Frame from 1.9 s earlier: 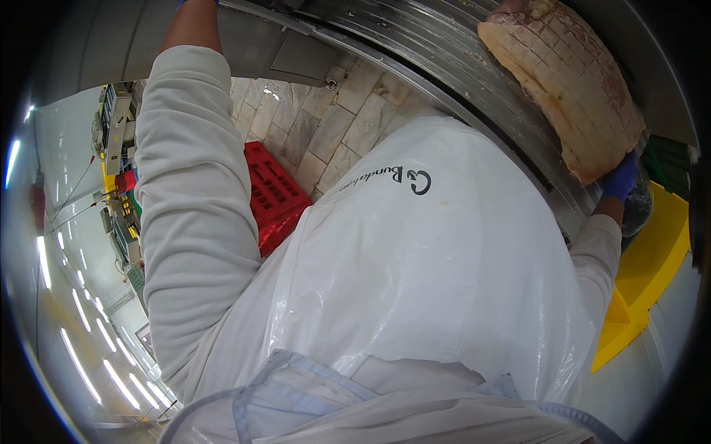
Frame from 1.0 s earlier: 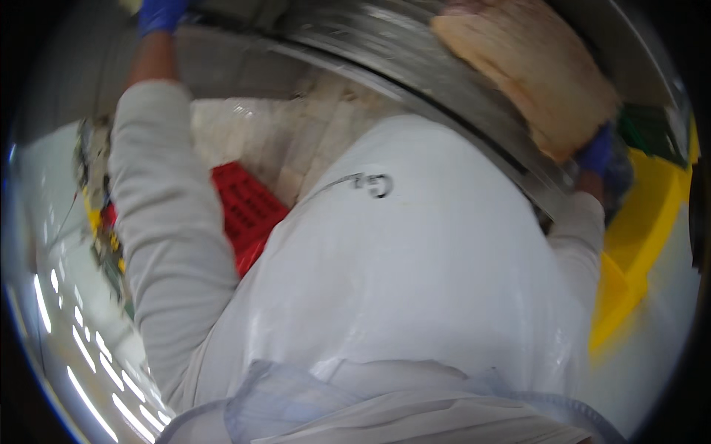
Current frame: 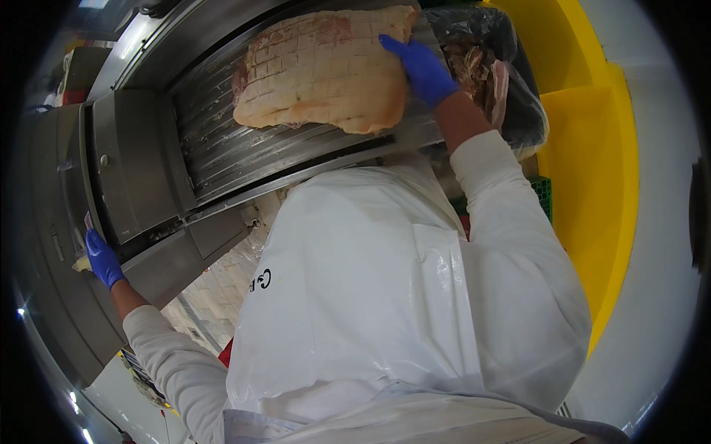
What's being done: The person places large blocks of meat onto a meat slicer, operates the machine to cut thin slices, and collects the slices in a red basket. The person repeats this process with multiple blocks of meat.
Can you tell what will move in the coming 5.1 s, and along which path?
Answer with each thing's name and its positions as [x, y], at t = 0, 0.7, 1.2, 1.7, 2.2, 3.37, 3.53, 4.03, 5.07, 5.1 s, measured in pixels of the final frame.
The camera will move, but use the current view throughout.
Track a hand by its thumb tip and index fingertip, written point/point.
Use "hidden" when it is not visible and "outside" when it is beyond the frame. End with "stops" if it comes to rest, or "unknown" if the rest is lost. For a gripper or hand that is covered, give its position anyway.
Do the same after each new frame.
scored pinkish pork slab: [324, 71] [365, 70] [365, 80] [352, 87] [127, 162] [171, 148] [163, 152] [161, 153] [167, 144] [167, 144]
left hand: [95, 232]/[89, 229] [269, 89]/[268, 88] [270, 95]/[281, 99] [197, 128]/[215, 107] [97, 211]/[109, 188] [180, 160]/[158, 162] [198, 159]/[177, 145] [195, 157]/[175, 143] [209, 139]/[206, 136] [208, 140]/[207, 140]
right hand: [387, 39]/[381, 42] [447, 58]/[439, 57] [437, 90]/[433, 73] [573, 174]/[552, 143] [226, 109]/[243, 24] [177, 178]/[153, 142] [190, 172]/[165, 139] [176, 177]/[149, 146] [163, 193]/[136, 167] [162, 194]/[136, 167]

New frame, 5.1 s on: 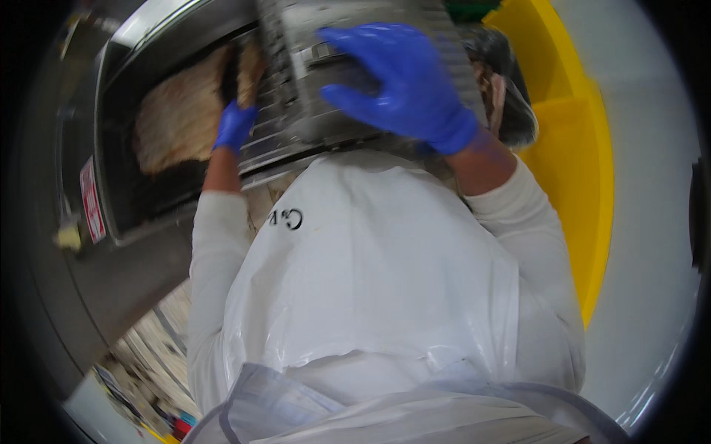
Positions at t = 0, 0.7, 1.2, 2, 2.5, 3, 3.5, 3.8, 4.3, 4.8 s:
scored pinkish pork slab: [181, 117] [181, 117] [181, 117] [198, 120] [210, 125] [233, 101] [208, 113] stops
narrow meat end piece: [249, 75] [457, 45] [487, 51] hidden hidden hidden hidden hidden hidden hidden
left hand: [255, 106]/[249, 108] [300, 8]/outside [148, 87]/[144, 73] [139, 132]/[130, 137] [150, 126]/[140, 125] [174, 116]/[158, 125] [93, 185]/[65, 180] [98, 180]/[72, 178] [103, 175]/[75, 178] [100, 174]/[75, 178]
right hand: [331, 91]/[327, 39] [491, 25]/outside [500, 61]/[504, 55] [409, 72]/[426, 25] [393, 85]/[424, 34] [408, 75]/[418, 24] outside outside outside outside

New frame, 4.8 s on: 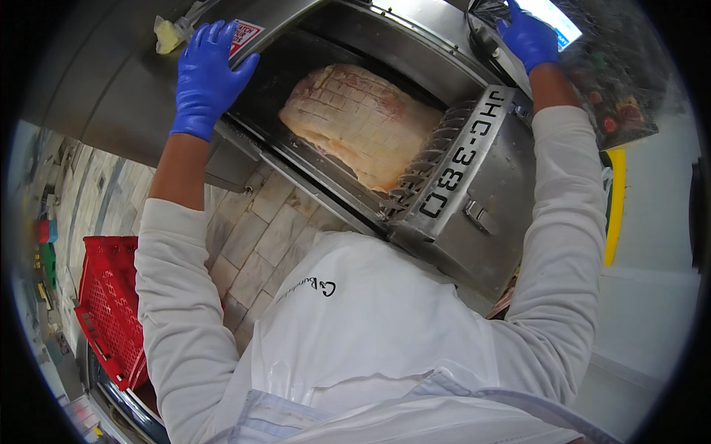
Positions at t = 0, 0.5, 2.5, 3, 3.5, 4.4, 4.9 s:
left hand: [250, 51]/[234, 22] [243, 54]/[227, 24] [316, 82]/[305, 48] [352, 97]/[341, 64] [374, 107]/[362, 72] [362, 95]/[347, 62] [350, 54]/[333, 19]

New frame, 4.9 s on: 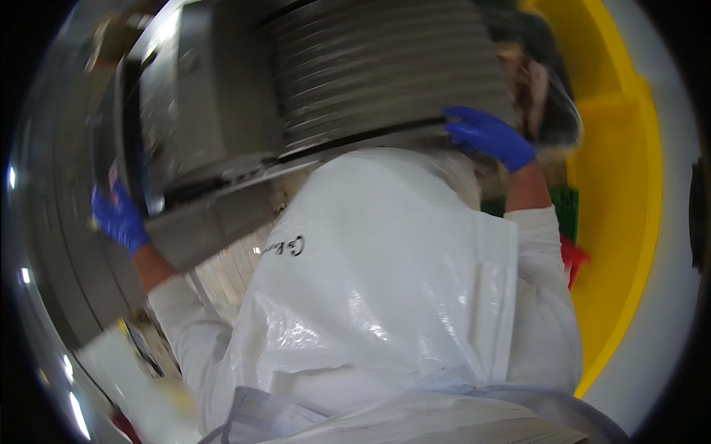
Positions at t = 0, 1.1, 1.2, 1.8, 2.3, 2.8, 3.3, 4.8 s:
wide pale pork slab: hidden [528, 292] [528, 292] [528, 292] [528, 292] [524, 286] [518, 286] [485, 299]
clear plastic sheet: hidden [481, 313] [481, 313] [481, 313] [481, 313] [481, 313] [481, 313] [473, 334]
left hand: [114, 182]/[98, 186] [299, 177]/[301, 144] [310, 180]/[316, 151] [403, 217]/[416, 204] [489, 250]/[499, 232] [502, 241]/[511, 229] [503, 246]/[509, 238] [537, 285]/[538, 276]
right hand: [455, 128]/[448, 115] [405, 324]/[404, 326] [410, 318]/[408, 320] [438, 330]/[440, 327] [482, 328]/[484, 324] [546, 302]/[548, 305] [541, 293]/[546, 290] [448, 356]/[464, 342]

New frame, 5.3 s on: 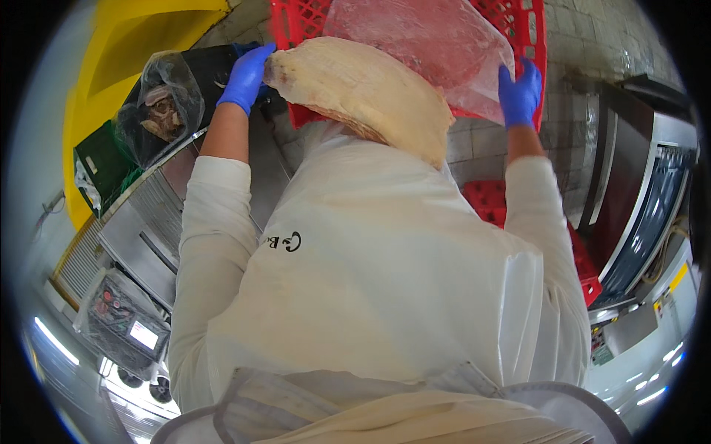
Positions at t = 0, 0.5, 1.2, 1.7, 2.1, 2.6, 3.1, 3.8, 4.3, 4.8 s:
wide pale pork slab: [361, 94] [357, 98] [377, 92] [384, 98] [392, 90] [372, 87] [267, 113] [184, 216] [181, 227] [176, 229]
clear plastic sheet: [428, 44] [418, 32] [418, 32] [418, 32] [418, 32] [418, 32] hidden hidden hidden hidden
left hand: [269, 47]/[276, 48] [264, 62]/[276, 60] [310, 103]/[318, 104] [313, 78]/[302, 74] [322, 75]/[328, 82] [310, 84]/[308, 97] [219, 158]/[227, 154] [206, 261]/[213, 256] [208, 261]/[213, 262] [214, 268]/[217, 265]
right hand: [502, 64]/[525, 58] [443, 100]/[427, 107] [452, 96]/[441, 97] [458, 106]/[456, 101] [461, 99]/[458, 101] [473, 103]/[467, 105] [405, 46]/[398, 42] [149, 179]/[160, 159] [163, 180]/[151, 164] [159, 185]/[151, 165]

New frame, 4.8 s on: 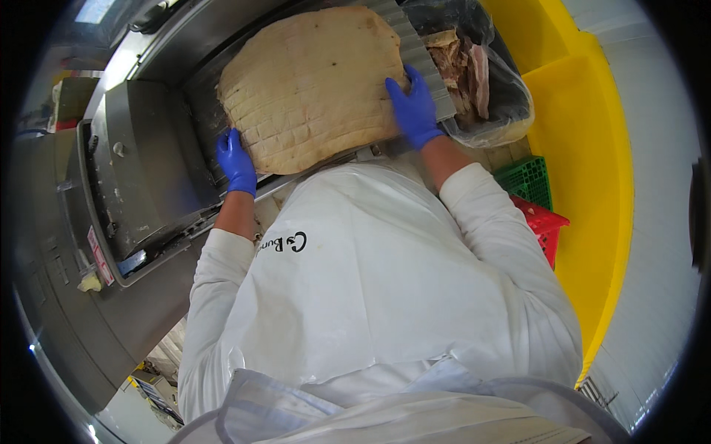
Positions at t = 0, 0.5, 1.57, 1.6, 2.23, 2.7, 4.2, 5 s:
wide pale pork slab: [311, 89] [314, 81] [299, 91] [300, 91] [311, 89] [315, 72] stops
dark plastic-lined scrap bin: [472, 75] [472, 75] [473, 90] [474, 91] [470, 67] stops
left hand: [234, 129]/[234, 128] [232, 134]/[236, 134] [218, 143]/[223, 145] [219, 141]/[225, 144] [228, 136]/[231, 138] [148, 245]/[130, 243] [100, 231]/[96, 230] [103, 241]/[99, 235]
right hand: [387, 84]/[406, 67] [387, 44]/[395, 37] [528, 101]/[529, 99] [529, 104]/[530, 102] [529, 173]/[530, 176] [502, 85]/[498, 87] [392, 13]/[384, 24] [392, 17]/[386, 25]

